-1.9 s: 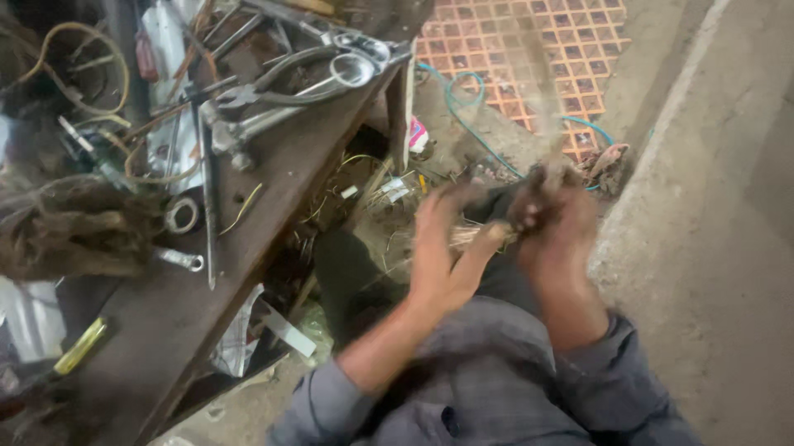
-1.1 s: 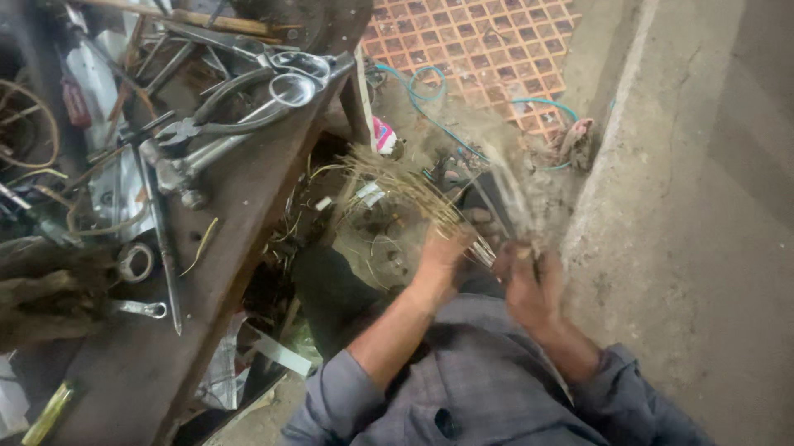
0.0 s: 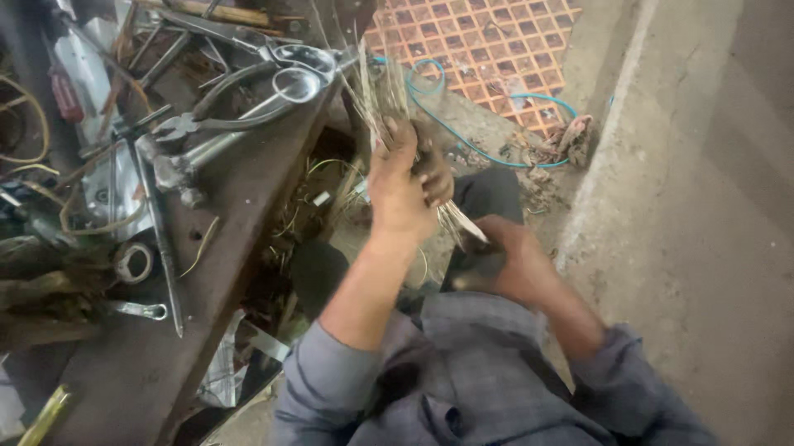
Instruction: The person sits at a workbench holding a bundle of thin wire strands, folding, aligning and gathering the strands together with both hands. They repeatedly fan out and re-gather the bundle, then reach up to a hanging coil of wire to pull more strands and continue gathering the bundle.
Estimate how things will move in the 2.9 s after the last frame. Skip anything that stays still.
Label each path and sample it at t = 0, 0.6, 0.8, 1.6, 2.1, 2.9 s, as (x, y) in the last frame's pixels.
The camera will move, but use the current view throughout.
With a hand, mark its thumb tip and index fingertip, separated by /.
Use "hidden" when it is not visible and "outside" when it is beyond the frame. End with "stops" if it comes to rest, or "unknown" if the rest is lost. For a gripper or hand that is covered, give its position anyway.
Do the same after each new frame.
twisted bundle of wire strands: (403, 155) (287, 158) (260, 174) (247, 149) (228, 135) (170, 131)
left hand: (392, 122)/(419, 147) (216, 131)/(274, 145) (183, 152)/(244, 172) (151, 118)/(217, 137) (148, 92)/(186, 111) (55, 76)/(88, 74)
right hand: (467, 278)/(469, 237) (412, 199)/(425, 172) (406, 256)/(381, 218) (370, 213)/(358, 206) (334, 199)/(336, 191) (292, 190)/(297, 179)

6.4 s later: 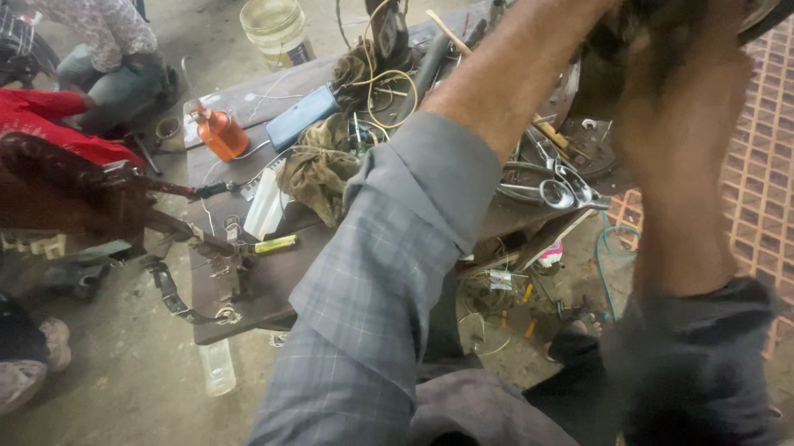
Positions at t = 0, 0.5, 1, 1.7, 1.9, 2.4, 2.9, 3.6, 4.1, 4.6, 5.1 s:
fanned bundle of wire strands: hidden (651, 150) (625, 376) (543, 349) (522, 325) (505, 290) (510, 264) (527, 266) (558, 300) (519, 296) (501, 290)
right hand: (657, 58)/(683, 7) (619, 186)/(639, 170) (592, 390)/(608, 399) (523, 382)/(530, 378) (511, 370)/(521, 365) (559, 330)/(593, 334) (566, 193)/(704, 121) (603, 167)/(631, 152) (554, 330)/(572, 313) (511, 369)/(530, 344) (520, 361)/(523, 344)

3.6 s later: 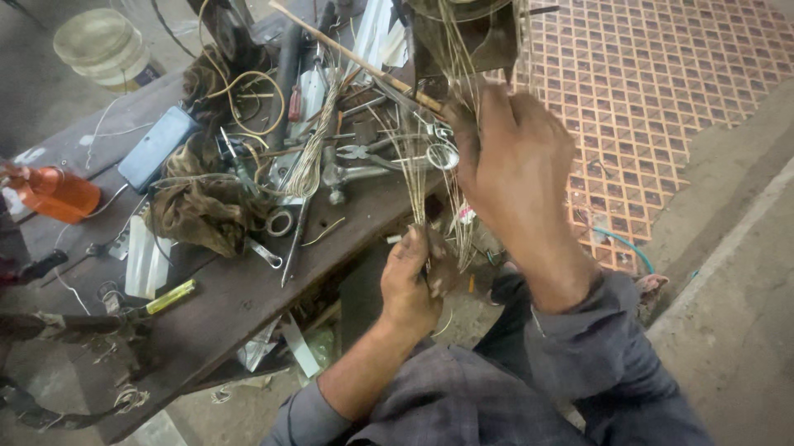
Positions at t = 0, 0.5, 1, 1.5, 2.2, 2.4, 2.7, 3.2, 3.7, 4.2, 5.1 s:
fanned bundle of wire strands: (428, 229) (464, 251) (436, 259) (416, 260) (401, 254) (405, 257) (408, 256) (413, 262) (415, 262) stops
left hand: (411, 230)/(438, 254) (483, 279)/(472, 230) (428, 273)/(444, 287) (388, 269)/(413, 293) (372, 257)/(397, 280) (382, 260)/(403, 284) (385, 258)/(406, 284) (395, 261)/(413, 288) (394, 263)/(413, 287) (406, 263)/(422, 294) (407, 263)/(420, 289)
right hand: (457, 116)/(475, 95) (469, 279)/(478, 259) (449, 329)/(458, 300) (454, 319)/(452, 302) (484, 35)/outside (479, 16)/outside (476, 20)/(479, 0) (473, 7)/outside (451, 57)/(466, 22) (436, 50)/(454, 22) outside/(440, 8)

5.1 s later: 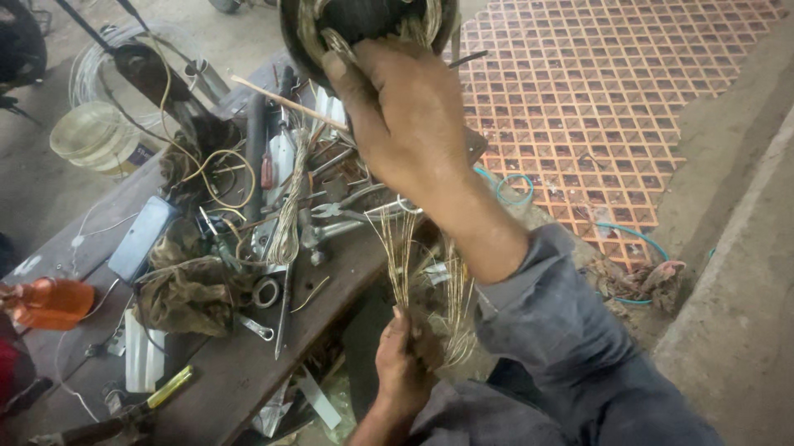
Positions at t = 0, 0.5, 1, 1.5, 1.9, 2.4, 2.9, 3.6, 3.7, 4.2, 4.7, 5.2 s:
fanned bundle of wire strands: (409, 304) (417, 319) (404, 311) (447, 302) (473, 302) (462, 292) (466, 290) (444, 290) (445, 290) (444, 298) (418, 280) (436, 287)
left hand: (397, 310)/(414, 333) (401, 325)/(419, 350) (394, 317)/(416, 337) (423, 314)/(433, 332) (483, 330)/(480, 309) (450, 304)/(464, 319) (463, 315)/(476, 325) (441, 302)/(458, 323) (443, 306)/(455, 328) (452, 298)/(447, 317) (429, 281)/(439, 296) (418, 288)/(439, 300)
right hand: (335, 70)/(362, 82) (348, 96)/(376, 92) (412, 258)/(434, 254) (494, 351)/(505, 345) (486, 354)/(492, 345) (464, 358)/(476, 321) (468, 348)/(463, 315) (469, 354)/(460, 328) (474, 350)/(461, 326) (488, 369)/(477, 346) (462, 352)/(463, 327) (463, 349)/(472, 336)

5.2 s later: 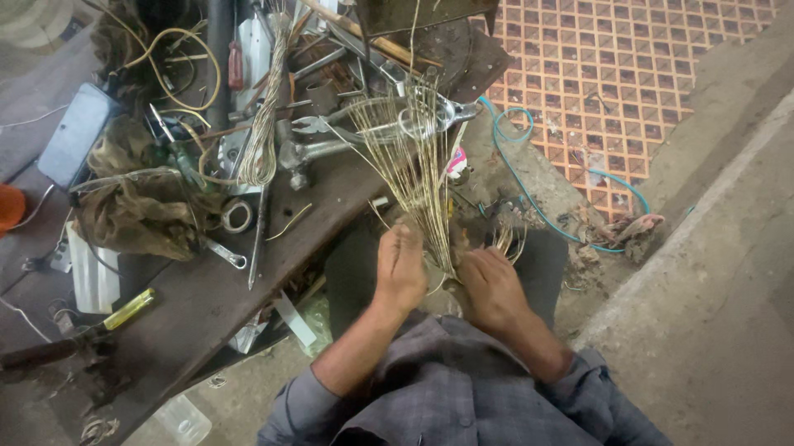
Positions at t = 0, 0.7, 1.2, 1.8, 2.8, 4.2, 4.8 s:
fanned bundle of wire strands: (428, 223) (401, 239) (387, 229) (382, 209) (407, 237) (509, 212) (512, 214)
left hand: (410, 223)/(429, 237) (331, 178)/(404, 181) (397, 240)/(409, 248) (381, 210)/(411, 232) (433, 247)/(444, 252) (436, 232)/(431, 228) (446, 224)/(452, 215)
right hand: (449, 289)/(460, 277) (455, 302)/(451, 282) (440, 291)/(437, 275) (433, 269)/(428, 259) (443, 264)/(428, 255) (504, 232)/(487, 245) (505, 234)/(480, 237)

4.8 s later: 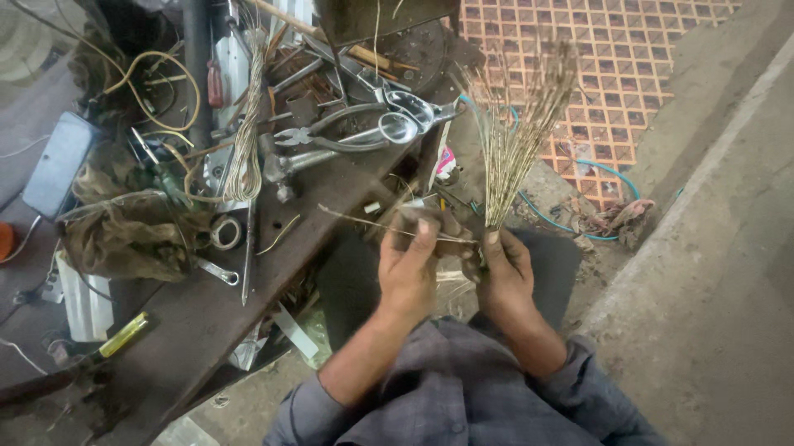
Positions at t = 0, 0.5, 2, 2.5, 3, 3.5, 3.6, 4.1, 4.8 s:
left hand: (430, 225)/(437, 216) (471, 225)/(467, 221) (477, 228)/(474, 212) (468, 227)/(464, 216) (471, 228)/(467, 216) (455, 237)/(447, 230) (466, 235)/(459, 221) (460, 228)/(458, 221) (462, 226)/(459, 218)
right hand: (491, 230)/(468, 236) (483, 249)/(464, 248) (485, 246)/(468, 242) stops

